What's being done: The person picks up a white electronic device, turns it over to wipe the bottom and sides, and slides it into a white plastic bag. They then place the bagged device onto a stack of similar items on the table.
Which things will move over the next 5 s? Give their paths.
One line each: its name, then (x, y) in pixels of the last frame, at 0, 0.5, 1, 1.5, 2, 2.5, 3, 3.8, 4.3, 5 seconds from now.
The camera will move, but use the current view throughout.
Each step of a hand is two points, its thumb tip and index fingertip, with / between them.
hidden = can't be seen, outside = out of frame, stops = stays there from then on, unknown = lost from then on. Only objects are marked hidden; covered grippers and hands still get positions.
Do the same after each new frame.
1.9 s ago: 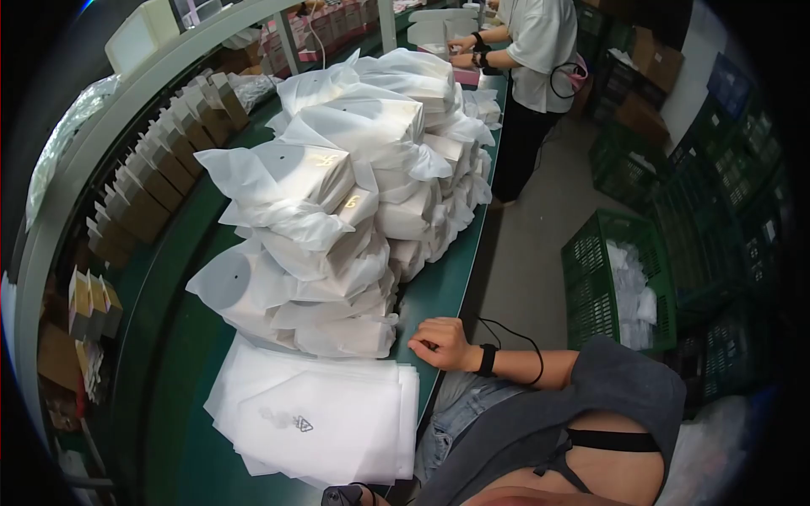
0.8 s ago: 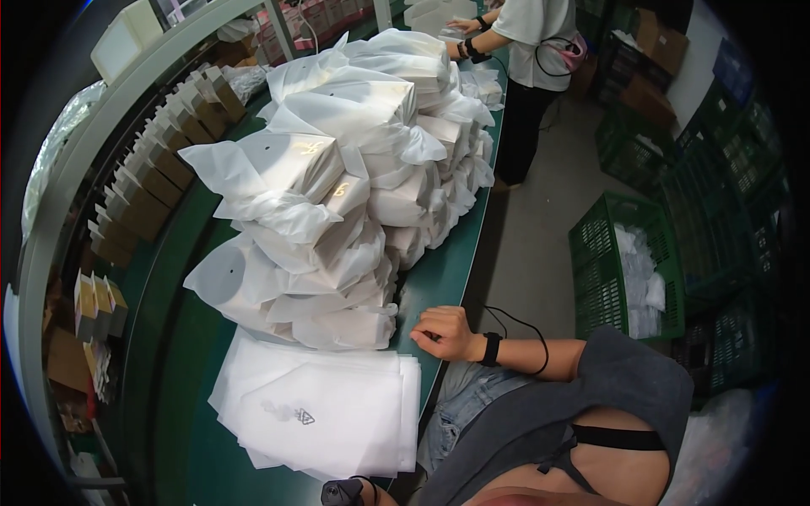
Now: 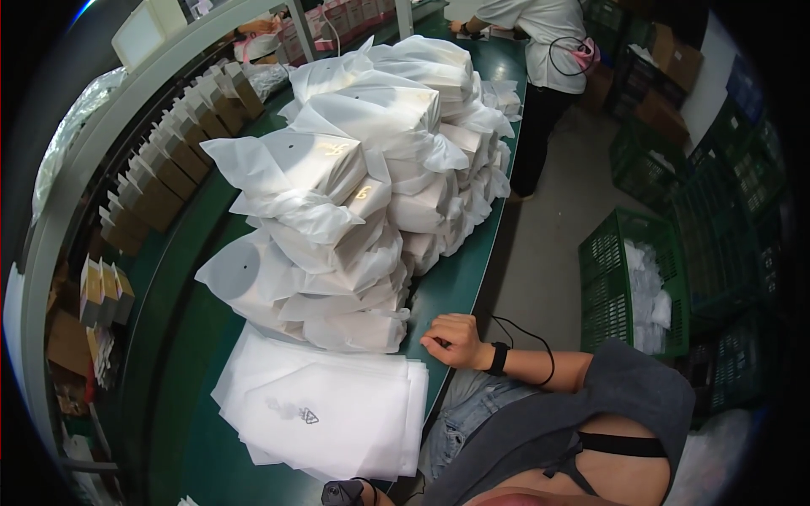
white device with black disc: hidden outside outside outside outside (278, 486) (361, 433) (373, 431) (427, 382) (412, 376)
left hand: outside outside outside outside outside outside/(243, 501) (364, 463)/(305, 445) outside/(296, 443) (349, 467)/(321, 450) (379, 437)/(375, 441)
right hand: (424, 339)/(431, 341) (426, 339)/(434, 340) (427, 337)/(435, 338) (434, 331)/(436, 335) (428, 322)/(430, 326) (415, 401)/(387, 371) (402, 424)/(377, 399) (424, 443)/(386, 399) (455, 398)/(419, 369) (459, 369)/(427, 349)

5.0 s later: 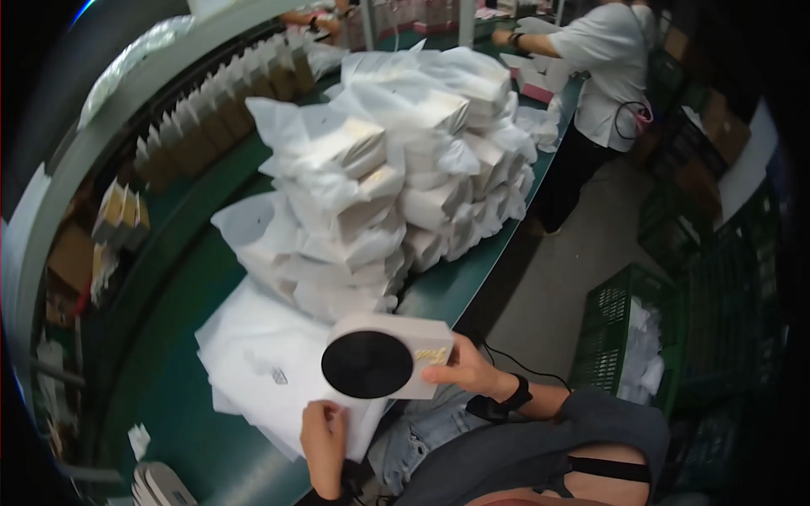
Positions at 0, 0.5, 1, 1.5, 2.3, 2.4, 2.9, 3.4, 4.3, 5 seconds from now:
white device with black disc: (386, 359) (377, 364) (352, 387) (362, 353) (364, 382) (356, 389) (366, 387) (255, 426) (354, 460) (402, 455)
white plastic bag: (289, 377) (289, 377) (299, 377) (298, 386) (297, 390) (297, 387) (327, 377) (282, 426) (331, 467) (403, 455)
left hand: (338, 412)/(334, 415) (315, 398)/(315, 401) (330, 396)/(324, 390) (275, 419)/(263, 407) (325, 402)/(329, 391) (309, 400)/(310, 385) (355, 399)/(346, 375) (190, 418)/(194, 401) (350, 423)/(379, 406) (392, 484)/(374, 445)
right hand: (432, 365)/(408, 339) (414, 367)/(389, 344) (388, 381)/(362, 374) (394, 354)/(371, 345) (392, 383)/(378, 368) (388, 405)/(378, 374) (387, 394)/(380, 367) (322, 446)/(315, 432) (364, 486)/(357, 491) (395, 431)/(384, 431)

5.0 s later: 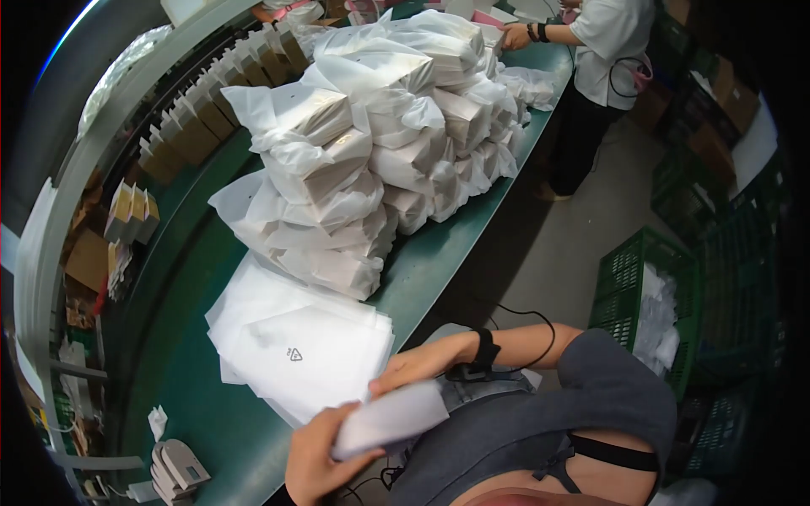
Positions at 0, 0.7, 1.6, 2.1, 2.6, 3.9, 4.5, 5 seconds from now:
white device with black disc: (387, 420) (457, 161) (384, 45) stops
white plastic bag: (387, 420) (448, 155) (371, 44) stops
left hand: (373, 449)/(356, 407) (340, 380)/(326, 350) (311, 414)/(318, 407) outside (458, 505)/outside (463, 501)/outside (452, 490)/outside (446, 478)/(482, 502)
right hand: (382, 396)/(375, 397) (524, 142)/(491, 125) (423, 272)/(418, 265) (402, 282)/(400, 280) stops

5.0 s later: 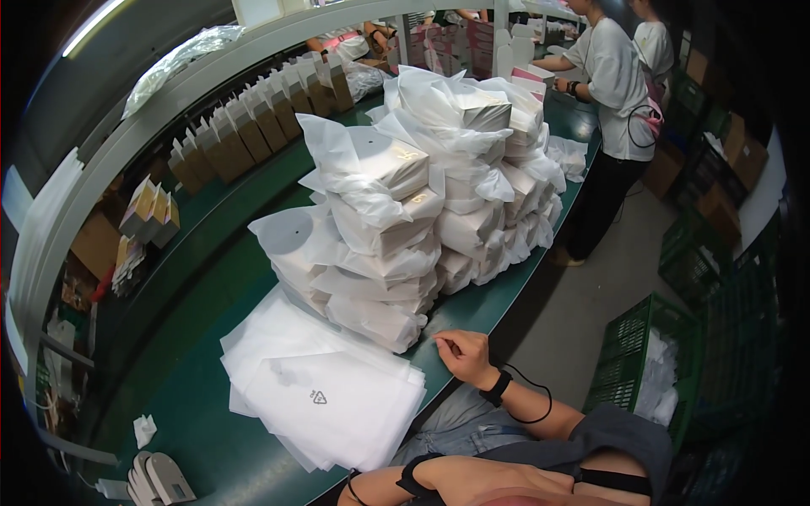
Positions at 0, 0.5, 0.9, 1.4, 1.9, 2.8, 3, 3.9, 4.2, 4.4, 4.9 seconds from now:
left hand: outside outside outside outside (399, 496)/(388, 493) (285, 436)/(302, 462) (301, 434)/(313, 456) (304, 432)/(318, 451) (303, 432)/(317, 449) (300, 434)/(313, 451) (171, 445)/(144, 444)
right hand: (440, 339)/(439, 337) (439, 338)/(438, 336) (440, 342)/(439, 340) (451, 324)/(447, 318) stops

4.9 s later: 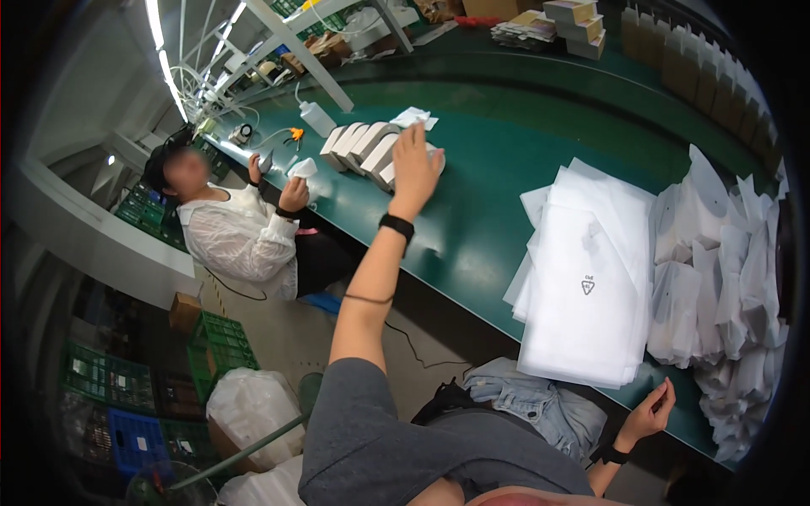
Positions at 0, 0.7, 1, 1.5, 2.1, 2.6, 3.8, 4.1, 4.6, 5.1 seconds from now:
white device with black disc: (413, 166) (482, 207) (605, 322) (604, 335) (589, 346) (596, 361) hidden hidden hidden hidden
left hand: (440, 152)/(422, 126) (457, 194)/(461, 178) (592, 308)/(581, 253) (591, 321)/(576, 264) (539, 330)/(588, 274) (543, 277)/(600, 262) (551, 359)/(576, 334) (552, 355)/(574, 332) (557, 359)/(579, 326) (556, 351)/(571, 333)
right hand: (664, 386)/(668, 379) (655, 389)/(664, 371) (609, 369)/(628, 327) (586, 372)/(633, 352) (605, 382)/(581, 347) (585, 396)/(625, 371) unknown

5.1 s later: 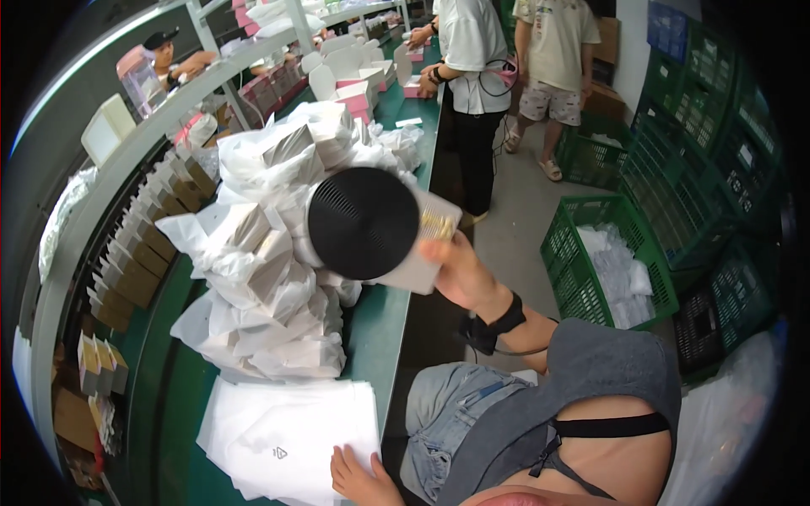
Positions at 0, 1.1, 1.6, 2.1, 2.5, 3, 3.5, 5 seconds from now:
white device with black disc: (382, 230) (359, 305) (347, 312) (350, 310) (351, 334) (351, 353) (370, 370) (357, 370)
left hand: (367, 456)/(347, 447) outside (379, 436)/(339, 428) (380, 446)/(353, 433) (382, 429)/(337, 431) (355, 430)/(327, 428) (350, 450)/(326, 439) (330, 442)/(327, 442)
right hand: (434, 232)/(407, 223) (404, 308)/(387, 286) (389, 299)/(365, 294) (403, 295)/(365, 304) (414, 304)/(371, 321) (398, 340)/(370, 323) (390, 355)/(375, 344) (381, 359)/(369, 345)

